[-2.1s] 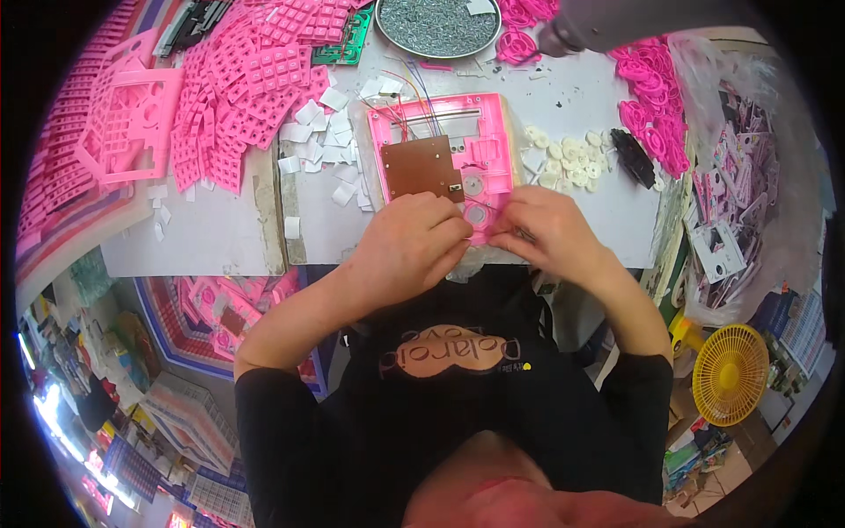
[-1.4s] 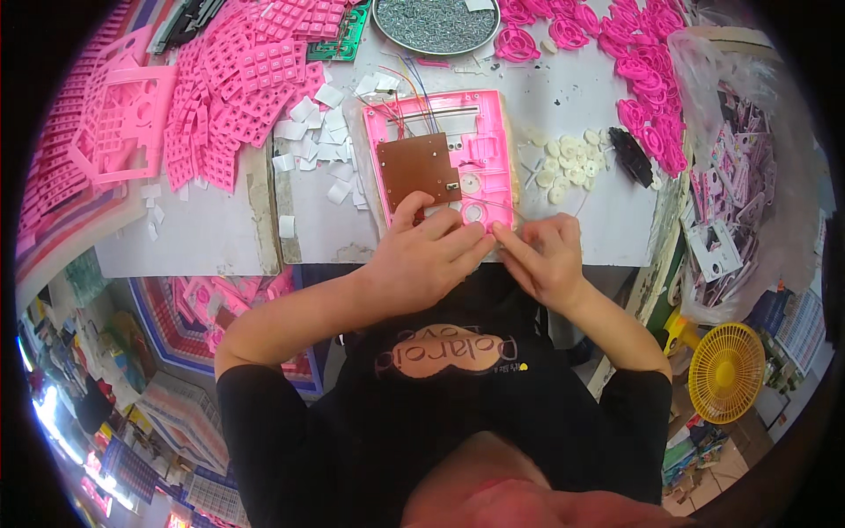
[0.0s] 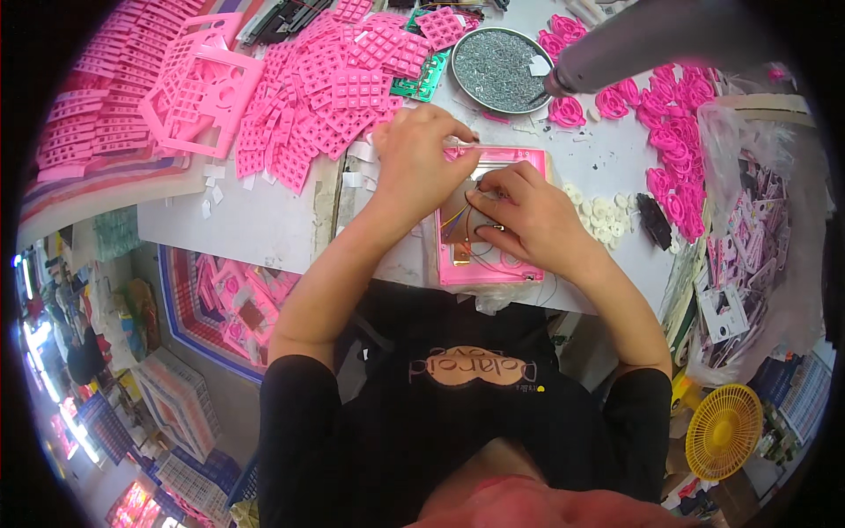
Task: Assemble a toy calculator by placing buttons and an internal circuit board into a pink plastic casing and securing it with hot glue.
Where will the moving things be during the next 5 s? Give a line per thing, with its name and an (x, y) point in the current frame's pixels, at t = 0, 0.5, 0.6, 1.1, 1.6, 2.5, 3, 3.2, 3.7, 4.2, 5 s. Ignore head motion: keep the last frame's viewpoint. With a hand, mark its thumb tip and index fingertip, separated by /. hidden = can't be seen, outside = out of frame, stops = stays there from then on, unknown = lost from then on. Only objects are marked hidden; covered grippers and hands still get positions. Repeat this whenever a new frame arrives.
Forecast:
left hand: (475, 158)/(465, 140) (450, 214)/(455, 202) (451, 190)/(450, 171) (466, 189)/(465, 174) (480, 189)/(481, 185) (489, 185)/(487, 175) (502, 197)/(500, 189) (496, 184)/(492, 179) (491, 194)/(495, 186) (497, 193)/(498, 188) (497, 178)/(494, 173)
right hand: (486, 234)/(473, 197) (485, 238)/(476, 196) (487, 239)/(476, 196) (486, 238)/(476, 198) (466, 130)/(453, 117) (514, 223)/(517, 217) (515, 222)/(523, 217) (517, 220)/(524, 216) (509, 203)/(513, 196) (510, 228)/(514, 220) (515, 197)/(521, 190)

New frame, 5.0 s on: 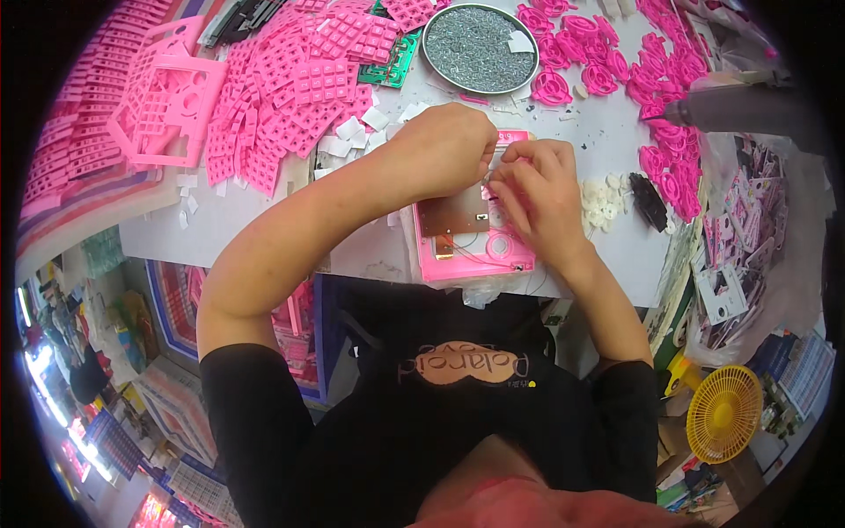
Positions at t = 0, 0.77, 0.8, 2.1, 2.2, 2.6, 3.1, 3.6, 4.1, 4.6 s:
bundle of thin colored wires: hidden hidden hidden (472, 167) (473, 170) (476, 178) (446, 169) (441, 167) (449, 168) (459, 169)
light grey plastic motor housing: hidden hidden hidden hidden hidden hidden hidden outside (475, 190) (463, 205)
left hand: (478, 163)/(475, 157) (477, 161)/(472, 157) (477, 162)/(471, 157) (464, 179)/(460, 162) (461, 177)/(457, 166) (458, 190)/(470, 178) (439, 176)/(438, 169) (431, 172)/(428, 166) (435, 183)/(434, 176) (441, 200)/(441, 186)
right hand: (498, 183)/(504, 175) (512, 205)/(492, 186) (510, 205)/(492, 184) (478, 167)/(481, 168) (483, 167)/(485, 166) (489, 203)/(488, 169) (531, 67)/(535, 52) outside (485, 182)/(482, 166) (480, 220)/(480, 165)

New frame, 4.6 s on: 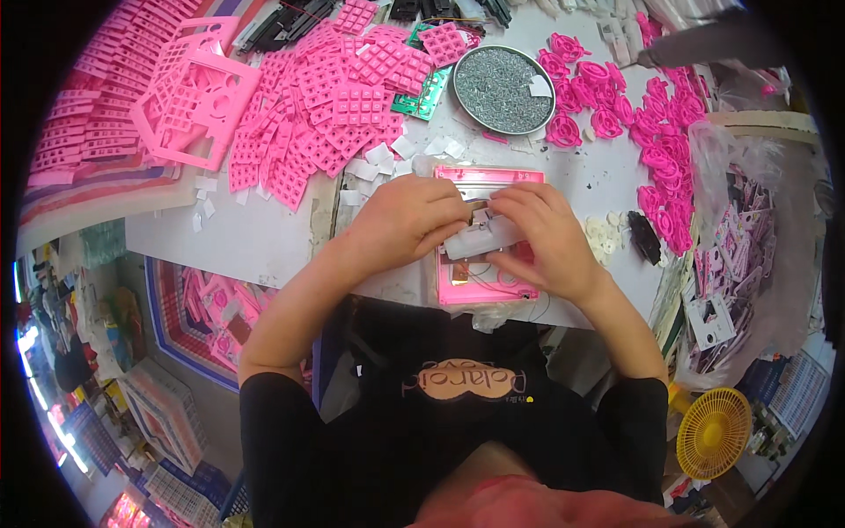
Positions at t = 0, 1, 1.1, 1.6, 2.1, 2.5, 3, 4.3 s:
bundle of thin colored wires: (477, 202) (484, 204) (484, 203) (484, 203) (440, 204) stops
grey electric screwdriver: (706, 42) (706, 42) (706, 42) (706, 42) (706, 42) (732, 140) (706, 209) (666, 268)
left hand: (460, 230)/(461, 217) (464, 225)/(457, 216) (465, 227)/(456, 217) (468, 227)/(454, 216) (479, 140)/(464, 136) (513, 93)/(499, 85) (494, 200)/(472, 199) (465, 259)/(460, 226)
right hand: (494, 250)/(499, 200) (498, 262)/(491, 232) (501, 266)/(488, 232) (501, 269)/(492, 245) (752, 189)/(779, 178) (688, 123)/(687, 81) (627, 207)/(635, 140) (534, 254)/(553, 208)

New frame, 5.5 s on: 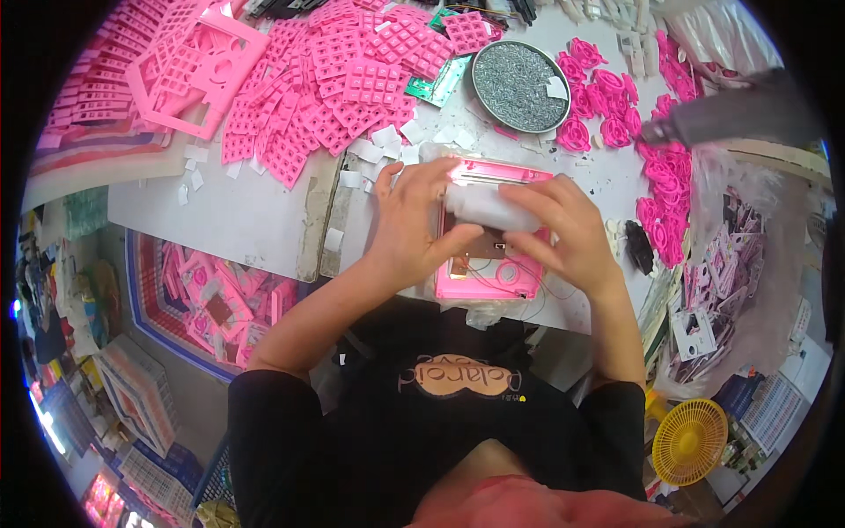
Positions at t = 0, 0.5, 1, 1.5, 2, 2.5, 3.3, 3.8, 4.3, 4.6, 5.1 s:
pink casing with brown circuit board: (491, 235) (494, 230) (500, 234) (498, 234) (498, 234) (498, 234) (498, 234) (509, 230) (221, 329) (235, 333) hidden
light grey plastic motor housing: (491, 206) (496, 190) (501, 184) (505, 185) (505, 185) (505, 185) (509, 185) (464, 173) hidden hidden hidden
grey electric screwdriver: (733, 112) (733, 112) (733, 112) (705, 192) (718, 157) (724, 270) (700, 185) (776, 148) stops
plastic-wrapped beige support pad: hidden hidden hidden hidden hidden hidden hidden (527, 225) (527, 225) (487, 222) (488, 218)
round pink plastic knob: hidden hidden hidden hidden hidden hidden hidden hidden (643, 168) (506, 240) (511, 237)
left hand: (470, 229)/(459, 179) (469, 235)/(473, 181) (474, 216)/(473, 180) (512, 90)/(504, 87) (519, 129)/(511, 124) (505, 213)/(512, 209) (495, 202)/(506, 176) (446, 199)/(460, 164) (209, 322)/(199, 298) (460, 295)/(479, 260) (473, 290)/(496, 236)
right hand: (514, 232)/(509, 186) (523, 182)/(535, 157) (515, 199)/(512, 166) (555, 202)/(549, 117) (638, 165)/(633, 104) (658, 266)/(652, 216) (557, 150)/(570, 143) (665, 108)/(647, 80) (648, 160)/(651, 160) (517, 229)/(525, 227) (516, 224)/(521, 220)

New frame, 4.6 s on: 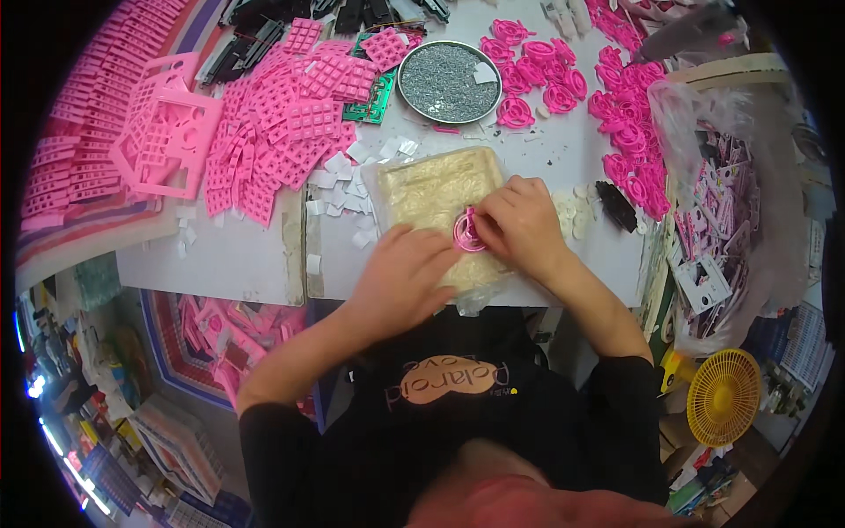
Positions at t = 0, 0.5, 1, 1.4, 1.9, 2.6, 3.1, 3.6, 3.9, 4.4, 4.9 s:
plastic-wrapped beige support pad: (442, 218) (449, 215) (472, 209) stops
pink casing with keypad holes: (174, 141) (174, 141) (178, 144) (393, 193) (420, 185) (397, 200) (381, 212) (380, 209) (389, 209) (391, 216) (391, 222)
Hello Kitty printed face panel: hidden hidden hidden hidden (704, 194) (397, 201) (361, 214) (355, 218) (379, 227) (377, 233) (387, 239)
left hand: (439, 293)/(446, 256) (449, 286)/(459, 229) (154, 167)/(134, 164) (317, 234)/(308, 190) (382, 232)/(373, 173) (383, 264)/(361, 224) (373, 237)/(294, 176) (366, 237)/(283, 184) (382, 247)/(318, 179) (382, 253)/(319, 186) (364, 238)/(311, 191)
right hand: (481, 219)/(486, 215) (480, 214)/(483, 208) (479, 218)/(483, 211) (451, 269)/(439, 187) (700, 207)/(706, 201) (416, 267)/(426, 224) (395, 258)/(395, 197) (410, 246)/(412, 184) (410, 258)/(413, 176) (406, 276)/(408, 185) (427, 275)/(410, 187)

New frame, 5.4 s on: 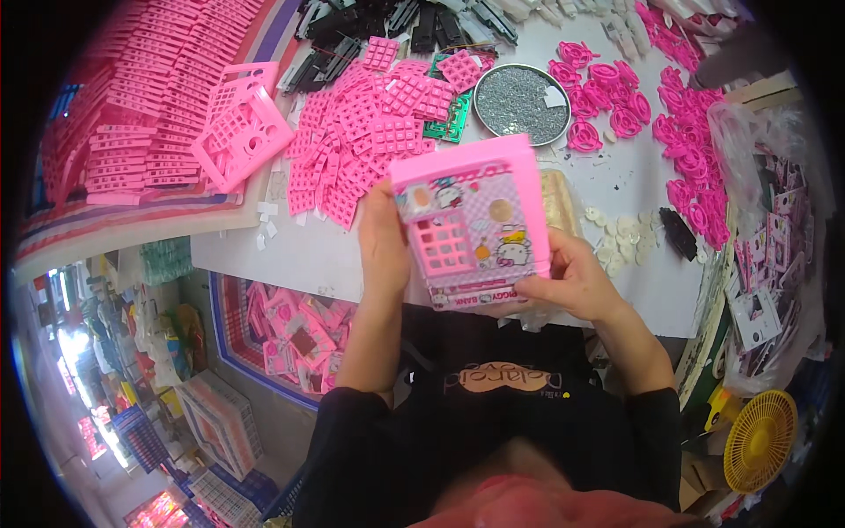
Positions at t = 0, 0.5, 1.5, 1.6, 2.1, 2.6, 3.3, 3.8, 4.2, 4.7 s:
grey electric screwdriver: (739, 59) (739, 59) (739, 59) (739, 59) (739, 59) (739, 59) (739, 59) (739, 59) (687, 146) (656, 252)
pink casing with keypad holes: (470, 224) (503, 229) (517, 240) stops
Hello Kitty printed face panel: (467, 238) (495, 238) hidden hidden hidden hidden hidden hidden hidden hidden
left hand: (387, 194)/(409, 200) (428, 225)/(442, 237) (507, 313)/(525, 268) (516, 316)/(533, 266) (509, 311)/(529, 265) (516, 313)/(533, 266) (520, 219)/(523, 190) (534, 116)/(525, 114) (542, 171)/(533, 166) (541, 268)/(540, 258)
right hand: (519, 289)/(505, 237) (530, 294)/(520, 243) (552, 258)/(542, 204) (561, 249)/(554, 204) (644, 211)/(646, 207) (547, 253)/(549, 245) (549, 251)/(554, 247) (764, 133)/(778, 117) (657, 168)/(641, 100) (594, 289)/(600, 239)

